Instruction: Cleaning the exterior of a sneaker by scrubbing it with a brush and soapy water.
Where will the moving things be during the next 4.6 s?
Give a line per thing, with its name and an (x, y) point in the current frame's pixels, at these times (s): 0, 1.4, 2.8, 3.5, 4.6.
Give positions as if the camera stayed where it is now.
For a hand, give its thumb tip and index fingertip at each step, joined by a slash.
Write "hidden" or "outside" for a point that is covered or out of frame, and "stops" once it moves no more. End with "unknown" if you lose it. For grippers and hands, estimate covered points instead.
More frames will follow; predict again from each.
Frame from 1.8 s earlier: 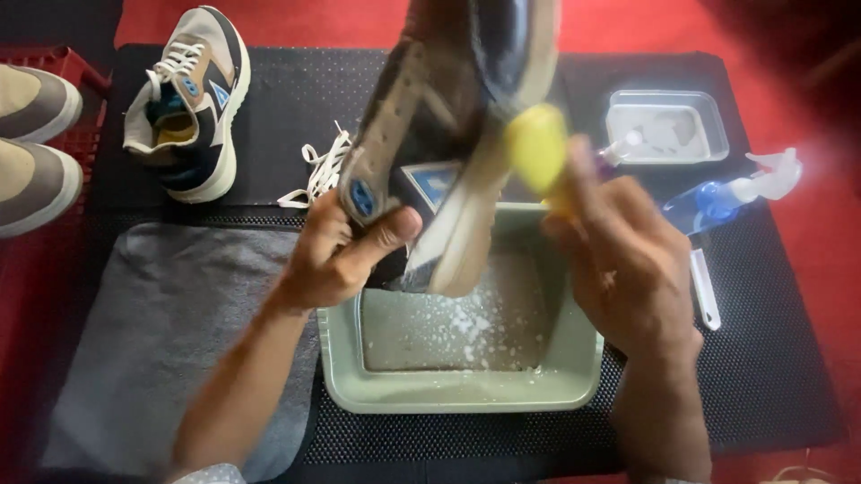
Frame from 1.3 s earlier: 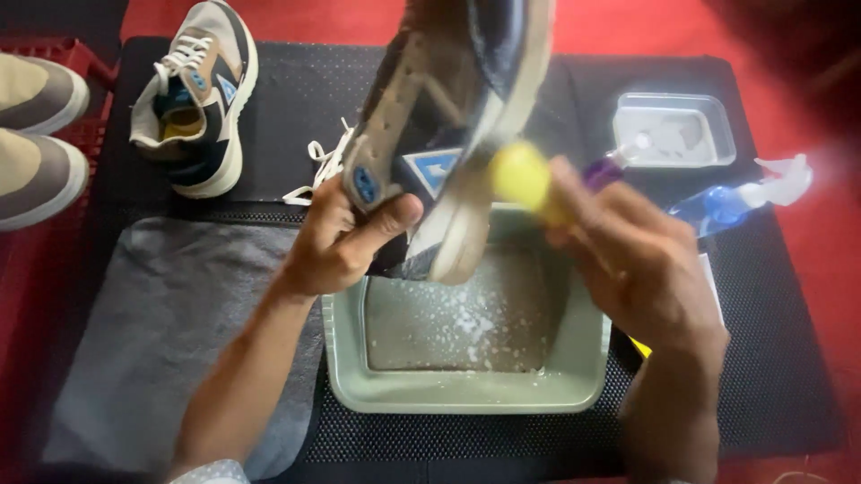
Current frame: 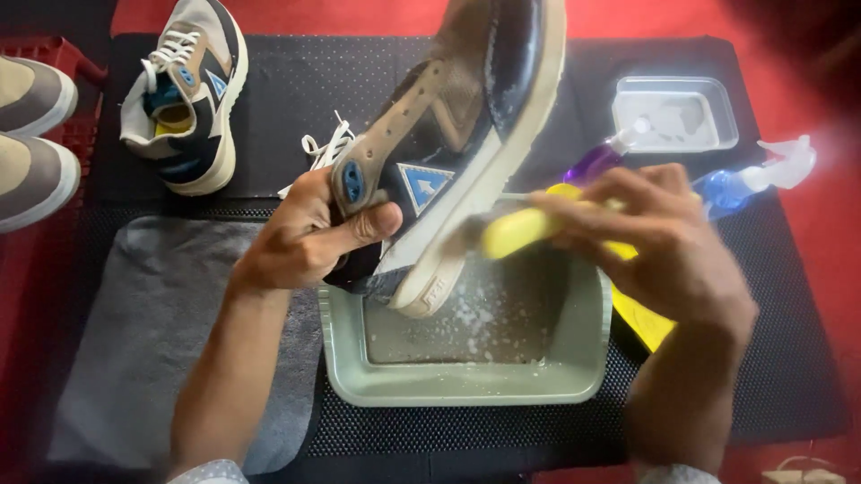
unlaced brown and black sneaker: (451, 141) (399, 107) (295, 103) (301, 101) (328, 109)
yellow scrub brush: (531, 226) (494, 262) (469, 231) (493, 254) (513, 229)
left hand: (404, 216)/(359, 226) (387, 178)/(339, 216) (262, 132)/(244, 94) (284, 130)/(270, 115) (356, 179)/(352, 162)
right hand: (555, 245)/(537, 212) (543, 278)/(511, 231) (508, 284)/(485, 218) (531, 308)/(513, 242) (563, 321)/(537, 226)

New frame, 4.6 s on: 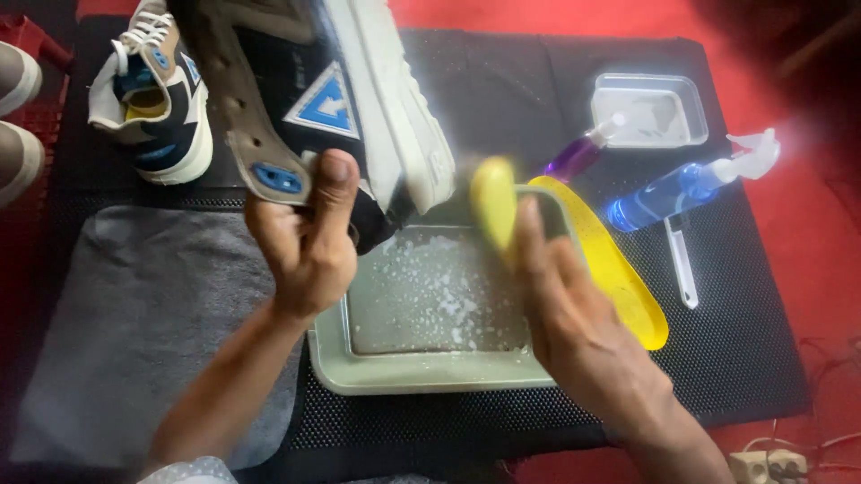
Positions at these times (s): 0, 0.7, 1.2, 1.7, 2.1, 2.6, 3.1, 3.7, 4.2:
unlaced brown and black sneaker: (316, 87) (350, 94) (357, 88) (381, 87) (374, 88) (434, 108) (444, 105) stops
yellow scrub brush: (499, 215) (500, 145) (464, 145) (432, 193) (444, 273) (468, 230) (521, 148) (467, 259) (529, 150)
left hand: (344, 160)/(340, 143) (361, 167)/(335, 225) (330, 160)/(335, 181) (349, 176)/(360, 189) (347, 172)/(351, 188) (395, 189)/(356, 221) (395, 183)/(377, 212) (394, 172)/(382, 197) (410, 180)/(372, 217)
right hand: (548, 305)/(523, 211) (536, 241)/(534, 141) (498, 238)/(494, 157) (483, 239)/(471, 192) (493, 278)/(471, 245) (518, 235)/(511, 212) (538, 199)/(541, 183) (516, 270)/(491, 239) (551, 194)/(556, 152)

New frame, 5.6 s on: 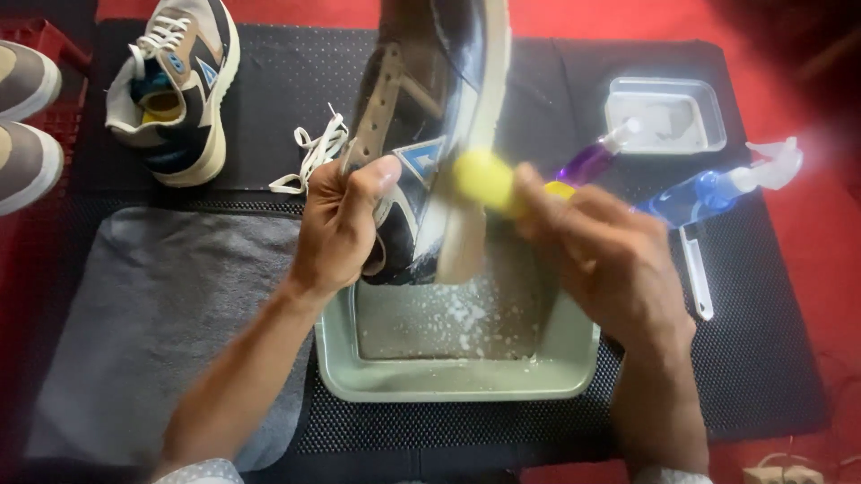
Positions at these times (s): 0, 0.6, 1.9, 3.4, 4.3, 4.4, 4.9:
unlaced brown and black sneaker: (430, 114) (408, 104) (435, 115) (391, 106) (364, 103) (371, 109) (547, 190)
yellow scrub brush: (498, 187) (466, 270) (500, 199) (457, 259) (466, 270) (530, 213) (735, 109)
left hand: (389, 168)/(362, 212) (374, 151)/(353, 206) (403, 189)/(379, 230) (369, 156)/(344, 202) (346, 150)/(334, 203) (351, 160)/(337, 207) (451, 273)/(413, 292)
right hand: (533, 231)/(524, 186) (520, 287)/(492, 244) (545, 267)/(529, 197) (516, 315)/(486, 245) (526, 305)/(499, 239) (563, 265)/(545, 220) (618, 225)/(585, 116)

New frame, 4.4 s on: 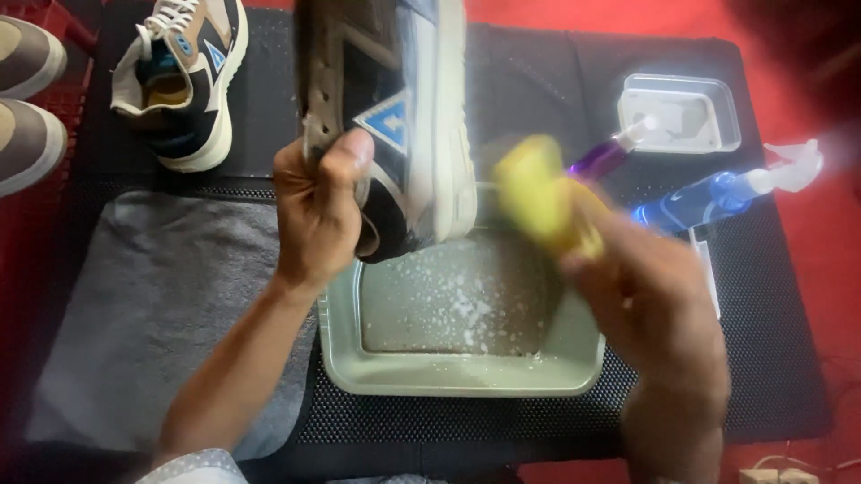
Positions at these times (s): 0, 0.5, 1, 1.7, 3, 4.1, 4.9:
unlaced brown and black sneaker: (383, 91) (564, 181) (586, 166) (533, 171) (439, 132) (387, 125) (404, 136)
yellow scrub brush: (545, 204) (770, 99) (815, 96) (742, 85) (433, 265) (412, 291) (491, 204)
left hand: (362, 144)/(345, 193) (461, 264)/(422, 283) (407, 125)/(501, 167) (469, 253)/(483, 169) (304, 112)/(397, 111) (269, 90)/(369, 74) (290, 100)/(378, 86)
right hand: (577, 259)/(560, 211) (639, 218)/(606, 105) (616, 203)/(603, 123) (661, 175)/(646, 173) (490, 296)/(468, 252) (471, 309)/(444, 273) (523, 251)/(516, 217)

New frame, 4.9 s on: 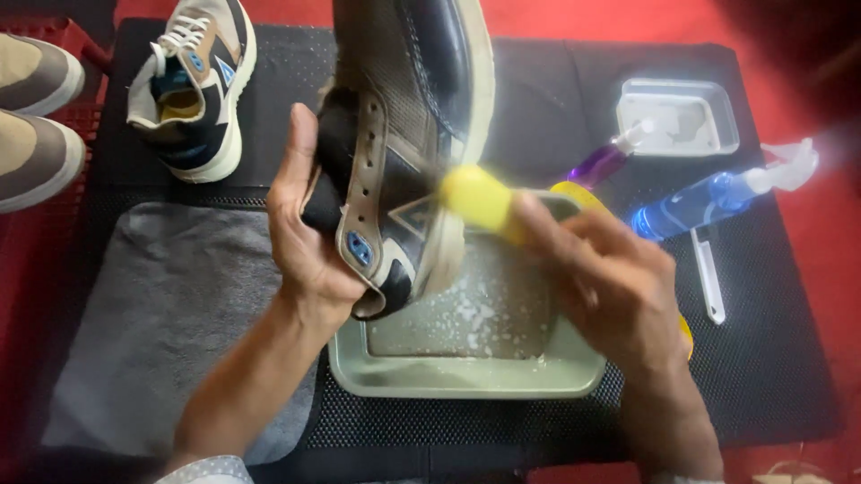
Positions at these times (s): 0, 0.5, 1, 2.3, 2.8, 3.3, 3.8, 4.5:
unlaced brown and black sneaker: (406, 141) (411, 135) (385, 134) (381, 131) (397, 139) (411, 140) (378, 126) (371, 120)
yellow scrub brush: (491, 206) (432, 258) (448, 274) (429, 277) (439, 264) (463, 285) (472, 263) (410, 307)
left hand: (299, 109)/(382, 95) (297, 107)/(378, 90) (291, 108)/(368, 88) (277, 112)/(356, 81) (302, 110)/(378, 94) (316, 112)/(387, 100) (289, 102)/(359, 86) (268, 105)/(349, 76)
right hand: (523, 251)/(515, 217) (498, 296)/(476, 250) (518, 318)/(476, 270) (487, 327)/(458, 277) (506, 311)/(469, 257) (530, 328)/(489, 271) (531, 303)/(500, 258) (486, 341)/(435, 293)

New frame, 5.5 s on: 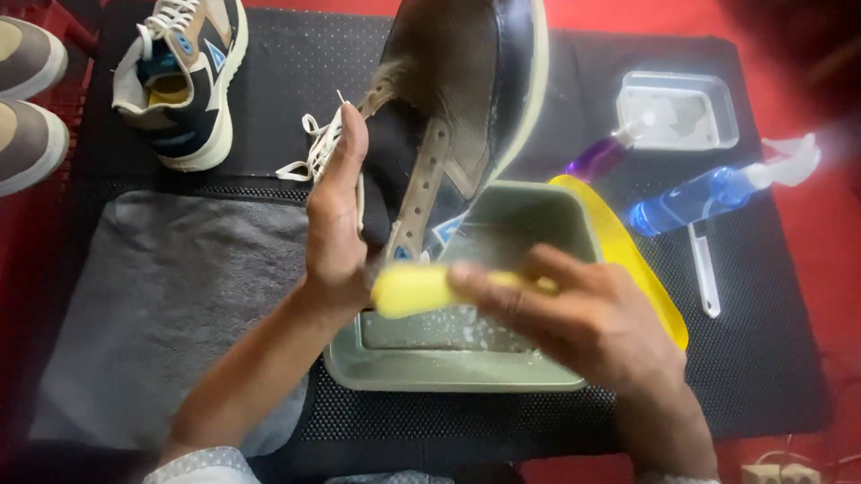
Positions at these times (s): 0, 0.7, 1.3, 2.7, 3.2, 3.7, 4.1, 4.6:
unlaced brown and black sneaker: (448, 134) (436, 136) (430, 132) (446, 139) (423, 139) (422, 139) (420, 134) (425, 130)
yellow scrub brush: (430, 288) (445, 244) (458, 201) (590, 115) (560, 130) (501, 183) (530, 155) (495, 188)
left hand: (392, 235)/(349, 117) (336, 147)/(370, 69) (317, 113)/(365, 76) (364, 156)/(376, 118) (304, 101)/(401, 72) (306, 91)/(401, 77) (306, 93)/(395, 81) (369, 180)/(326, 117)
right hand: (499, 301)/(470, 264) (508, 259)/(491, 228) (508, 241)/(500, 201) (607, 165)/(604, 142) (571, 181)/(574, 150) (538, 220)/(535, 182) (552, 205)/(551, 173) (537, 222)/(534, 186)

